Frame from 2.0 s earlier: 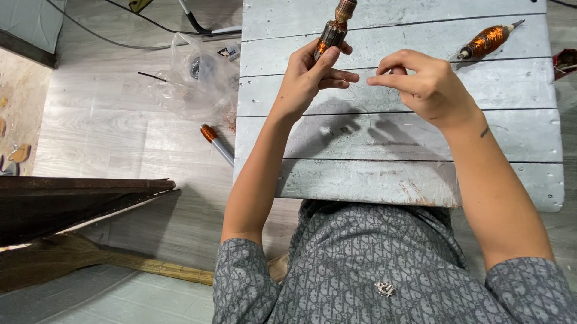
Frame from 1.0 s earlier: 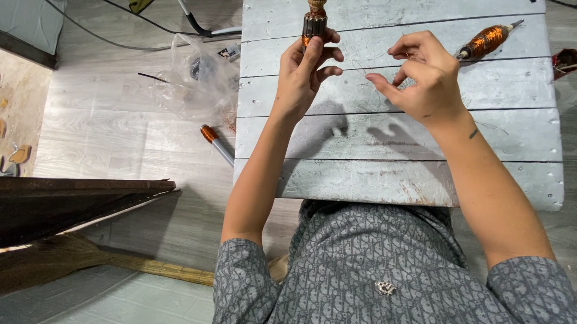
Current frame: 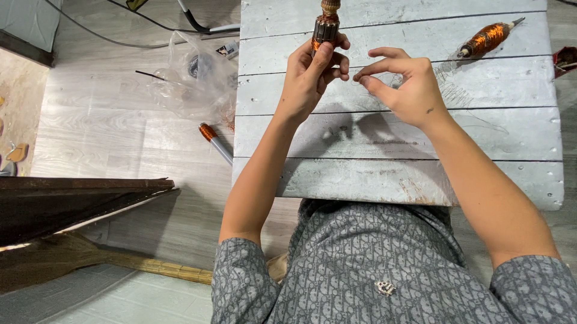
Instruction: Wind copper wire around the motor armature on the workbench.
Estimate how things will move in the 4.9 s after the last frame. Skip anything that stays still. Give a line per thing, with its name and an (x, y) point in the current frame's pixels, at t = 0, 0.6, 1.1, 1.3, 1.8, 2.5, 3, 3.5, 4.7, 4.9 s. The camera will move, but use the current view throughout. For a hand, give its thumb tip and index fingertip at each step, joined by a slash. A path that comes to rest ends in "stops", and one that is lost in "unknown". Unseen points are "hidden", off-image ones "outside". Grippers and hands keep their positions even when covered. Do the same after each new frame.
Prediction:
motor armature with ribbed steel core: (325, 31) (332, 34) (330, 33) (334, 35) (304, 22) (250, 10) (264, 12) (287, 15) (234, 9) (194, 14)
thin copper wire strand: (354, 76) (353, 79) (355, 80) (356, 81) (348, 67) (347, 47) (348, 60) (352, 71) (371, 39) (374, 45)
left hand: (328, 45)/(344, 45) (336, 49)/(347, 51) (333, 47)/(345, 50) (337, 50)/(348, 53) (310, 34)/(325, 31) (253, 16)/(271, 17) (268, 19)/(287, 19) (294, 26)/(308, 26) (234, 15)/(252, 16) (196, 17)/(211, 19)
right hand: (364, 78)/(358, 79) (359, 79)/(354, 82) (359, 82)/(355, 83) (359, 79)/(357, 81) (356, 93)/(368, 38) (383, 59)/(377, 59) (380, 71)/(368, 75) (371, 84)/(363, 83) (441, 38)/(445, 45) (467, 39)/(452, 54)

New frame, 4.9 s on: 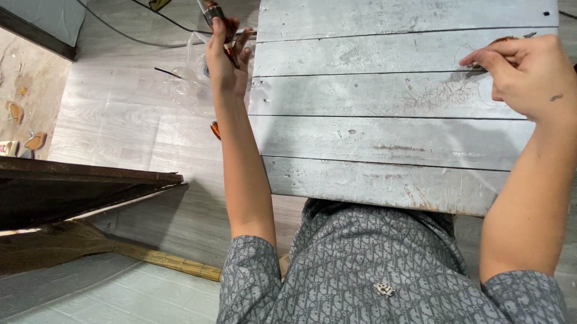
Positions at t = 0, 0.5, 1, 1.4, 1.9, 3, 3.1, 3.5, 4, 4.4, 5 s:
motor armature with ribbed steel core: (215, 18) (158, 10) outside (100, 0) outside (373, 112) (370, 95) (349, 56) (350, 60) (361, 111) (345, 77)
thin copper wire strand: (388, 54) (369, 41) (339, 55) (335, 60) (418, 87) (378, 87) (380, 80) (365, 71) (357, 85) (371, 92) (350, 97)
left hand: (217, 21)/(231, 22) (162, 10)/(178, 24) outside/(113, 17) (107, 1)/(118, 21) outside/(164, 3) (372, 128)/(363, 100) (375, 111)/(361, 87) (356, 67)/(340, 54) (339, 69)/(339, 49) (351, 111)/(357, 97) (332, 84)/(340, 61)
right hand: (481, 51)/(466, 66) (476, 47)/(469, 75) (444, 72)/(492, 99) (444, 81)/(483, 108) (455, 76)/(460, 57) (387, 75)/(383, 95) (387, 68)/(387, 86) (377, 69)/(372, 86) (362, 85)/(359, 100) (379, 81)/(367, 87) (358, 94)/(357, 112)

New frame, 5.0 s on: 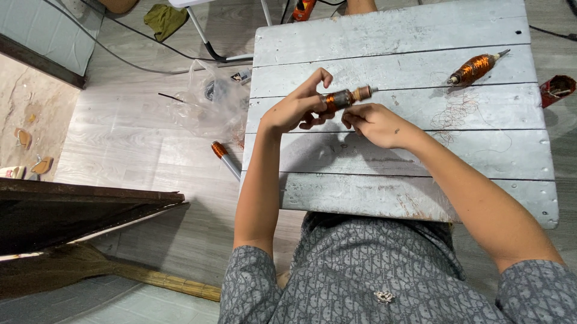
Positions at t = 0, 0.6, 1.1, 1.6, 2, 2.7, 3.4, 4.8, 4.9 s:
motor armature with ribbed steel core: (338, 100) (335, 86) (351, 126) (332, 114) (337, 114) (344, 132) (340, 124) (343, 119) (343, 115)
thin copper wire strand: (344, 117) (342, 114) (356, 108) (348, 106) (344, 116) (354, 112) (344, 113) (352, 115) (353, 114)
left hand: (326, 106)/(332, 86) (327, 91)/(323, 75) (342, 127)/(345, 108) (322, 118)/(330, 92) (333, 114)/(332, 96) (333, 134)/(342, 112) (325, 127)/(337, 100) (337, 121)/(337, 101) (336, 118)/(336, 98)
right hand: (352, 114)/(352, 131) (347, 118)/(346, 131) (362, 101)/(357, 112) (362, 116)/(347, 120) (350, 117)/(346, 126) (360, 103)/(359, 116) (352, 114)/(346, 124) (355, 111)/(366, 125) (355, 111)/(370, 126)

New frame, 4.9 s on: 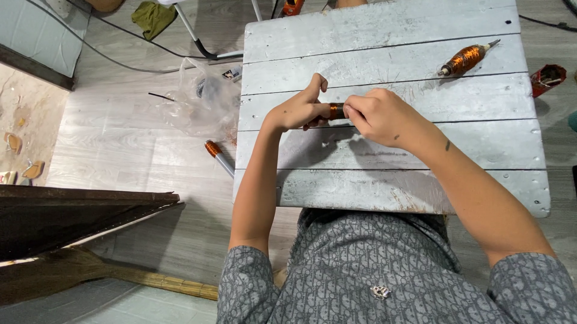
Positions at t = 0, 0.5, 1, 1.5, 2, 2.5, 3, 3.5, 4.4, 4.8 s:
motor armature with ribbed steel core: (335, 111) (327, 78) (343, 132) (329, 97) (338, 128) (332, 89) (343, 132) (339, 91) (336, 99) (336, 87)
thin copper wire strand: (345, 109) (343, 105) (352, 108) (337, 113) (346, 108) (338, 107) (348, 106) (344, 105) (342, 109) (347, 97)
left hand: (329, 114)/(327, 93) (317, 86)/(314, 66) (333, 132)/(341, 115) (318, 104)/(325, 91) (326, 127)/(332, 121) (325, 94)/(326, 88) (328, 131)/(332, 125) (331, 97)/(331, 84) (328, 96)/(324, 83) (321, 93)/(324, 76)
right hand: (347, 107)/(362, 121) (350, 101)/(356, 121) (357, 100)/(353, 109) (343, 114)/(343, 125) (350, 103)/(343, 110) (344, 108)/(348, 124) (352, 102)/(354, 113) (347, 103)/(359, 120) (345, 110)/(356, 120) (353, 99)/(360, 113)

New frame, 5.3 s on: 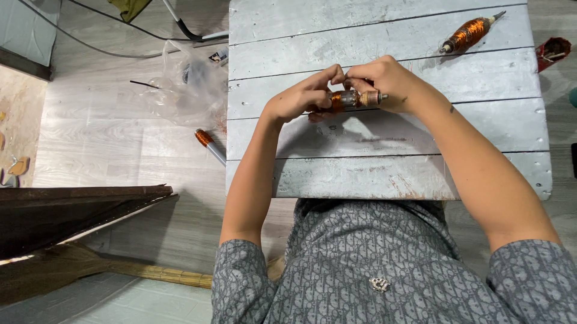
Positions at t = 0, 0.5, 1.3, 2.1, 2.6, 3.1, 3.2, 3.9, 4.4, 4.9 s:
motor armature with ribbed steel core: (343, 100) (343, 82) (338, 109) (330, 63) (334, 77) (352, 47) (355, 46) (357, 49) (347, 49) (373, 84)
thin copper wire strand: (346, 81) (348, 90) (347, 89) (339, 79) (344, 85) (362, 61) (364, 59) (360, 66) (352, 70) (378, 68)
left hand: (326, 105)/(334, 89) (335, 83)/(328, 73) (319, 110)/(330, 92) (315, 73)/(315, 55) (313, 86)/(322, 63) (336, 56)/(338, 33) (336, 50)/(343, 36) (348, 54)/(349, 30) (342, 61)/(344, 32) (369, 89)/(368, 72)
right hand: (361, 79)/(372, 88) (356, 92)/(367, 98) (351, 86)/(349, 94) (347, 82)/(351, 95) (343, 83)/(332, 75) (364, 56)/(355, 37) (362, 55)/(357, 45) (359, 63)/(365, 63) (357, 68)/(350, 82) (380, 66)/(381, 74)

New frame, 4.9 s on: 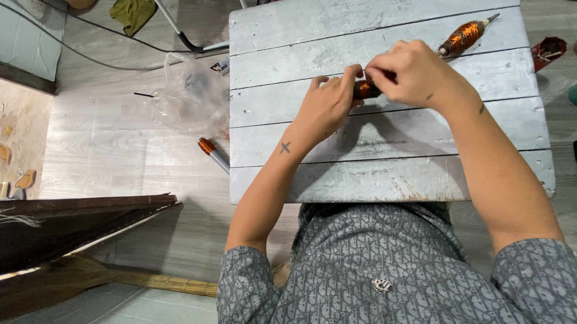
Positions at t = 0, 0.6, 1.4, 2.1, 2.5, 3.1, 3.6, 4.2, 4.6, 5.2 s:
motor armature with ribbed steel core: (364, 89) (339, 57) (318, 52) (339, 102) (330, 59) (341, 102) (324, 57) (306, 45) (306, 46) (312, 51)
thin copper wire strand: (368, 73) (357, 71) (341, 87) (349, 91) (341, 86) (350, 85) (341, 84) (346, 71) stops
left hand: (360, 93)/(358, 78) (336, 73)/(335, 44) (317, 69)/(322, 40) (334, 109)/(328, 92) (327, 72)/(315, 58) (338, 110)/(349, 94) (331, 67)/(329, 71) (311, 52)/(322, 45) (313, 52)/(323, 44) (321, 56)/(326, 60)
right hand: (370, 71)/(371, 79) (365, 71)/(374, 80) (349, 90)/(345, 105) (351, 91)/(355, 101) (343, 87)/(346, 104) (361, 98)/(365, 98) (348, 91)/(339, 86) (355, 76)/(345, 53) (358, 65)/(350, 71) (352, 71)/(350, 65)

